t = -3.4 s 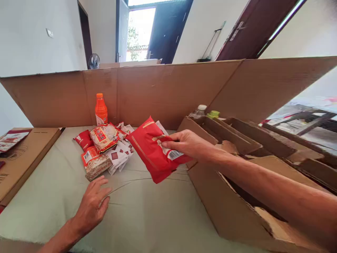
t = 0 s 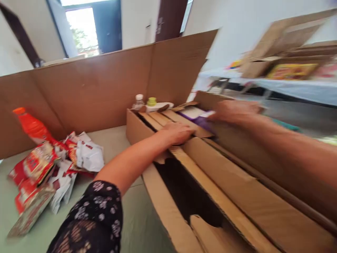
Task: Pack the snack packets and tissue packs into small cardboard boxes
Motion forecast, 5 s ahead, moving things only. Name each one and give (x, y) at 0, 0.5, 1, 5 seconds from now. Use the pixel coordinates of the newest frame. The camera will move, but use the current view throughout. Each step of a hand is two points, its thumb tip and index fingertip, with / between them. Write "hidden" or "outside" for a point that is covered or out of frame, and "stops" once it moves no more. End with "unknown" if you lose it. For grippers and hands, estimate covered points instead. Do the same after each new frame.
left hand: (187, 144)/(189, 137) (186, 136)/(191, 139) (189, 141)/(191, 133) outside

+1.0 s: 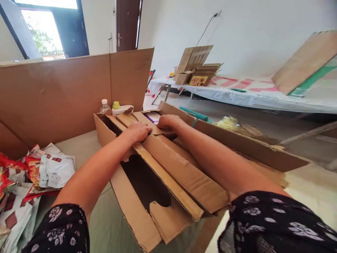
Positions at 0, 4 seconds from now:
left hand: (149, 140)/(149, 133) outside
right hand: (155, 123)/(159, 120) (25, 157)/(32, 152)

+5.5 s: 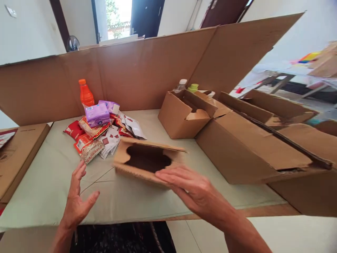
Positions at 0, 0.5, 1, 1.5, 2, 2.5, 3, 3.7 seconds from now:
small cardboard box with notched flaps: (147, 162) (125, 187) (108, 185) (105, 181) (117, 178) (119, 174) (114, 173) (116, 184)
left hand: (95, 188)/(86, 166) (107, 218)/(91, 175) (88, 211)/(74, 175) (88, 208)/(97, 184) (93, 198)/(107, 182) (98, 186)/(93, 194) (80, 187)/(92, 175) (97, 187)/(96, 168)
right hand: (167, 180)/(153, 178) (177, 171)/(163, 168) (152, 172)/(146, 166) (120, 185)/(132, 190) (155, 173)/(149, 168) (143, 162)/(136, 152) (139, 159)/(137, 156) (139, 169)/(133, 157)

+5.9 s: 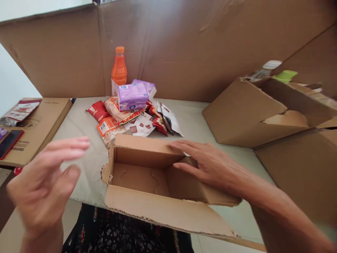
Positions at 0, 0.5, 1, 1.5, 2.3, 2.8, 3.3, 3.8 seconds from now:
small cardboard box with notched flaps: (155, 183) (145, 185) (145, 176) (164, 206) (164, 206) (164, 206) (164, 206) (165, 201)
orange and beige Squirrels snack packet: (112, 131) (112, 131) (107, 131) (106, 123) (77, 131) (206, 193) (182, 193) (183, 190)
left hand: (81, 155)/(87, 145) (106, 191)/(125, 177) (116, 190)/(134, 179) (88, 145)/(89, 133) (72, 132)/(68, 110) (167, 198)/(166, 151) (175, 195)/(171, 180) outside
right hand: (175, 160)/(165, 147) (168, 158)/(158, 152) (121, 133)/(118, 137) (107, 112)/(110, 118) (120, 127)/(124, 107) (241, 180)/(190, 119) (176, 186)/(169, 189) (183, 175)/(184, 189)

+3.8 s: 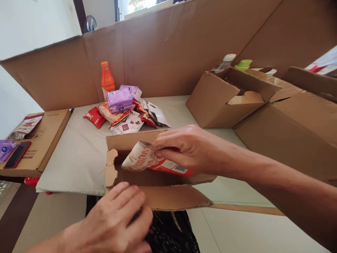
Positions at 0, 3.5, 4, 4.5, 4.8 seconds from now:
orange and beige Squirrels snack packet: (155, 160) (152, 182) stops
white and maroon snack packet bunch: (157, 114) hidden (139, 163) (142, 169) (142, 169)
left hand: (137, 227)/(153, 207) (129, 205)/(131, 196) (129, 214)/(131, 200) (132, 206)/(129, 190) (130, 185)/(128, 188)

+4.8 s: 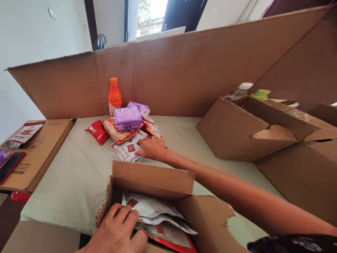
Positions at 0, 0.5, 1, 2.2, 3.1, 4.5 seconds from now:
small cardboard box with notched flaps: (158, 211) (162, 225) (172, 241) (163, 237) (160, 223) (61, 173)
white and maroon snack packet: (130, 148) (150, 152) hidden (155, 208) hidden hidden
left hand: (137, 233)/(135, 237) outside/(139, 251) outside/(142, 248) outside/(117, 206) (119, 214)/(123, 187) (56, 193)/(54, 182)
right hand: (137, 152)/(138, 147) (158, 153)/(160, 155) unknown

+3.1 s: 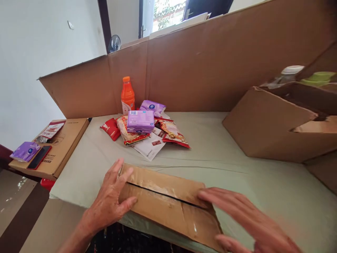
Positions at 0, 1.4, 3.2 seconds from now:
small cardboard box with notched flaps: (166, 200) (81, 160) (73, 113)
left hand: (130, 196)/(134, 173) (77, 176)/(75, 167) (107, 164)/(108, 156)
right hand: (216, 226)/(201, 190) (100, 150)/(99, 138) (152, 169)/(144, 166)

